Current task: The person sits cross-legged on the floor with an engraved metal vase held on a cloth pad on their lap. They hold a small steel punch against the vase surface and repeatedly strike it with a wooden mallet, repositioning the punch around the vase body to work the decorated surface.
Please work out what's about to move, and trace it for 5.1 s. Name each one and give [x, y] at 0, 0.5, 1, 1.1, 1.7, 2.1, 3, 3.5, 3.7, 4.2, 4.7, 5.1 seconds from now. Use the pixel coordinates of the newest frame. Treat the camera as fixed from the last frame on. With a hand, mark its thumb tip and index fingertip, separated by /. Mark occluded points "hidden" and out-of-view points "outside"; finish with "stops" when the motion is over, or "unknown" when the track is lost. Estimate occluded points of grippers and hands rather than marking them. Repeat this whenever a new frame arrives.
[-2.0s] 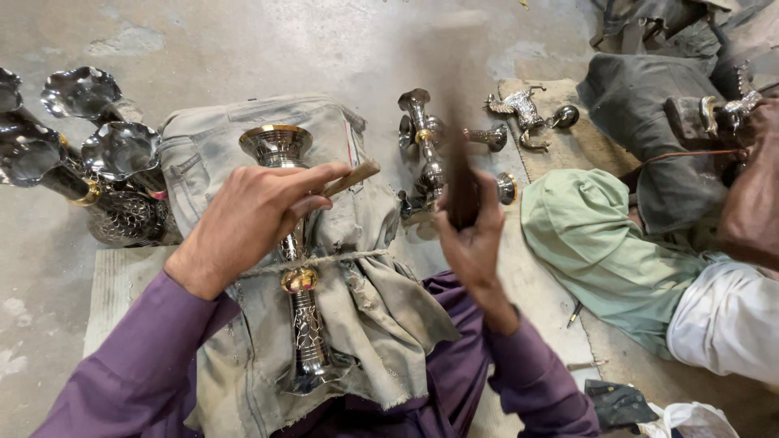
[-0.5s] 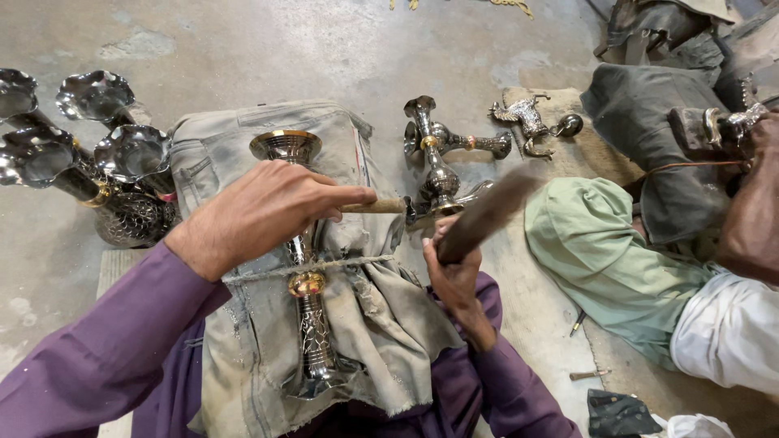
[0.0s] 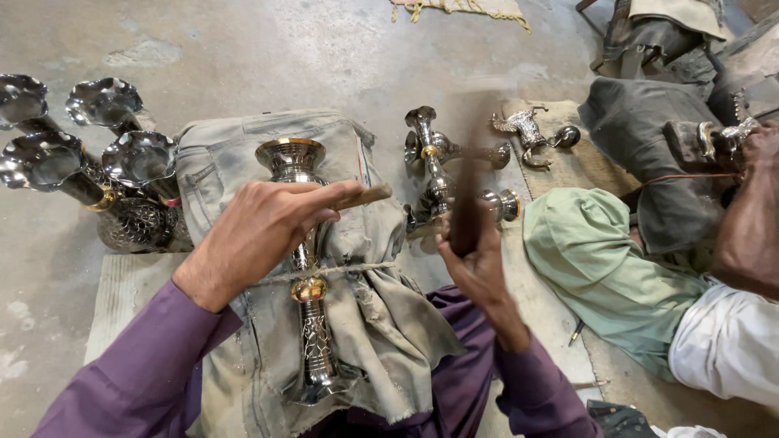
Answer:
long wooden mallet: [470, 189] [461, 114] [426, 97] [363, 171] [414, 146] [388, 178] [396, 135] [401, 167] [408, 174] [424, 199] [439, 222] [479, 227]
small steel punch: [357, 200] [332, 189] [322, 194] [320, 197] [280, 155] [308, 174] [331, 179] [338, 186] [348, 187] [356, 190] [371, 209] [373, 209]
left hand: [333, 215]/[357, 181] [323, 210]/[326, 173] [313, 212]/[314, 175] [315, 213]/[315, 174] [300, 188]/[276, 144] [312, 194]/[297, 154] [326, 203]/[330, 158] [329, 205]/[337, 162] [332, 208]/[351, 166] [333, 214]/[361, 181] [343, 217]/[375, 198] [342, 217]/[373, 195]
right hand: [439, 234]/[454, 204] [445, 204]/[461, 152] [434, 179]/[449, 131] [437, 206]/[408, 156] [443, 209]/[453, 153] [441, 204]/[413, 163] [458, 177]/[449, 127] [464, 207]/[457, 164] [460, 225]/[455, 177] [427, 251]/[444, 206] [435, 260]/[445, 237] [436, 252]/[455, 233]

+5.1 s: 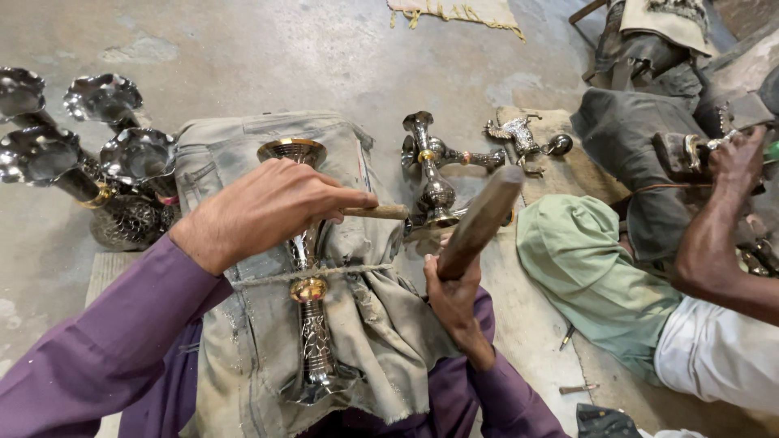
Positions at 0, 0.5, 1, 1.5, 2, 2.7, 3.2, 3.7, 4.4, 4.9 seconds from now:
long wooden mallet: [475, 231] [467, 173] [441, 88] [435, 95] [393, 158] [370, 117] [408, 168] [401, 122] [388, 130] [409, 156]
small steel punch: [371, 212] [354, 189] [330, 179] [314, 187] [314, 191] [305, 189] [286, 158] [288, 166] [307, 164] [327, 171]
left hand: [340, 218]/[372, 198] [335, 205]/[352, 171] [318, 203]/[321, 163] [306, 204]/[305, 165] [307, 207]/[305, 169] [304, 209]/[295, 173] [304, 179]/[283, 144] [304, 183]/[279, 150] [310, 187]/[304, 146] [320, 194]/[324, 153]
right hand: [432, 255]/[450, 237] [447, 233]/[461, 193] [447, 189]/[472, 119] [442, 206]/[479, 114] [466, 169]/[423, 129] [443, 174]/[409, 107] [446, 194]/[420, 148] [438, 124]/[392, 76] [434, 147]/[406, 101] [448, 184]/[438, 137]

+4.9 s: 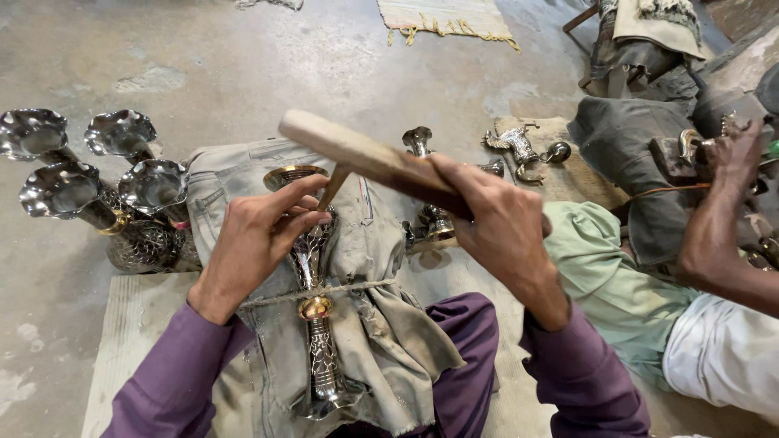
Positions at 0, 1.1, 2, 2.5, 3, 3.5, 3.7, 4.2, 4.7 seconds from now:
long wooden mallet: [408, 174] [489, 226] [430, 160] [402, 145] [388, 150] [415, 184] [416, 183] [430, 178] [423, 161]
small steel punch: [330, 192] [361, 217] [324, 189] [307, 190] [301, 204] [309, 223] [312, 209] [305, 173] [286, 170]
left hand: [323, 214]/[326, 175] [338, 231]/[365, 208] [314, 213]/[315, 173] [305, 213]/[299, 178] [308, 223]/[294, 192] [309, 234]/[304, 208] [313, 229]/[305, 195] [311, 205]/[304, 159] [309, 194]/[281, 158]
right hand: [447, 199]/[435, 156] [457, 241]/[480, 212] [475, 177]/[447, 131] [457, 154]/[420, 114] [439, 147]/[401, 112] [452, 170]/[416, 151] [473, 186]/[436, 158] [475, 226]/[456, 163] [454, 194]/[446, 144]

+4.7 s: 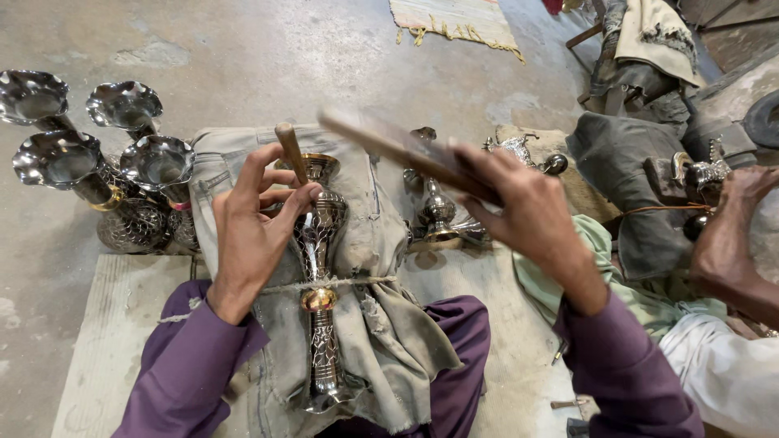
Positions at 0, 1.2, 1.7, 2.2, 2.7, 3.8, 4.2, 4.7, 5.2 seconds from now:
long wooden mallet: [432, 161] [405, 105] [441, 114] [432, 152] [433, 171] [475, 161] [441, 134] [462, 125] [426, 122]
small steel punch: [295, 158] [323, 155] [334, 158] [339, 163] [352, 172] [359, 177] [343, 162] [329, 157] [310, 167]
left hand: [316, 184]/[290, 145] [327, 185]/[320, 143] [331, 191]/[335, 149] [335, 195]/[339, 148] [334, 199]/[355, 162] [339, 202]/[361, 167] [329, 192]/[340, 150] [329, 187]/[330, 145] [321, 193]/[305, 154]
right hand: [460, 196]/[457, 145] [475, 143]/[439, 73] [473, 166]/[465, 98] [489, 202]/[464, 139] [475, 224]/[466, 166] [470, 225]/[486, 166] [488, 192]/[471, 118] [488, 163]/[460, 95] [478, 148]/[440, 90]

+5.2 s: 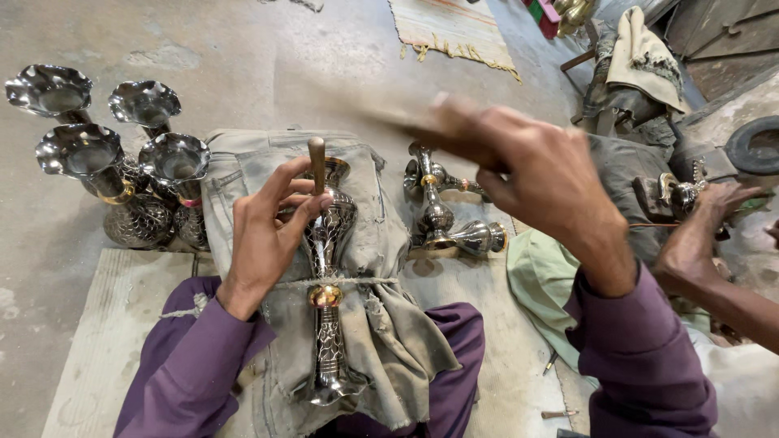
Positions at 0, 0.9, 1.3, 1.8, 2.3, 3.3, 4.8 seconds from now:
long wooden mallet: [432, 131] [443, 161] [435, 205] [457, 169] [425, 119] [427, 106] [366, 100]
small steel punch: [319, 170] [299, 185] [336, 173] [343, 183] [308, 168] [282, 181] [298, 173]
left hand: [328, 195]/[315, 158] [309, 193]/[301, 164] [327, 200]/[337, 155] [327, 207]/[344, 166] [315, 196]/[306, 160] [309, 202]/[283, 177] [317, 197]/[296, 166]
right hand: [480, 158]/[447, 102] [496, 193]/[472, 134] [469, 236]/[448, 182] [488, 185]/[475, 136] [467, 130]/[427, 88] [416, 102]/[367, 81] [448, 134]/[406, 71]

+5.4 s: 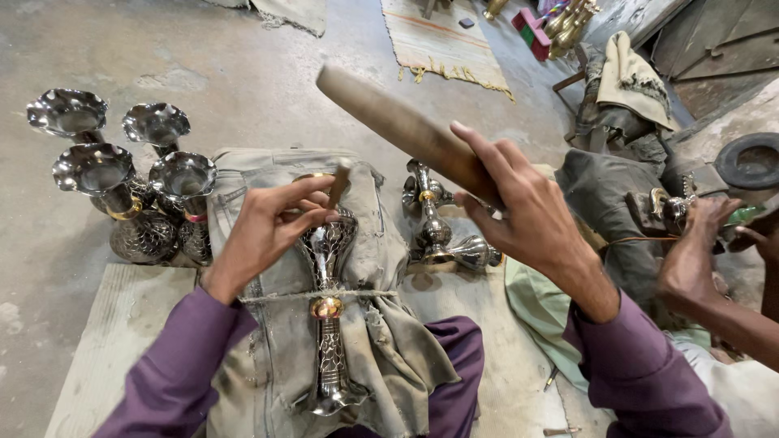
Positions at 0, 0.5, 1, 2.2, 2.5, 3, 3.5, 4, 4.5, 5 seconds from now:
long wooden mallet: [432, 148] [442, 208] [472, 171] [413, 103] [419, 108] [420, 117] [439, 125] [449, 131] [375, 105] [402, 97]
small steel punch: [337, 191] [351, 200] [350, 191] [277, 185] [283, 183] [282, 182] [298, 174] [305, 174] [269, 187] [271, 186]
left hand: [328, 213]/[338, 179] [337, 223]/[358, 190] [335, 213]/[357, 177] [303, 207]/[278, 178] [310, 203]/[283, 176] [308, 203]/[280, 169] [318, 200]/[296, 168] [318, 200]/[306, 168] [298, 205]/[264, 176] [301, 205]/[269, 177]
right hand: [463, 199]/[462, 126] [477, 243]/[469, 190] [487, 218]/[501, 165] [418, 90]/[348, 63] [432, 99]/[371, 81] [428, 103]/[367, 91] [455, 121]/[391, 93] [464, 128]/[415, 104] [412, 118]/[351, 67] [384, 74]/[336, 73]

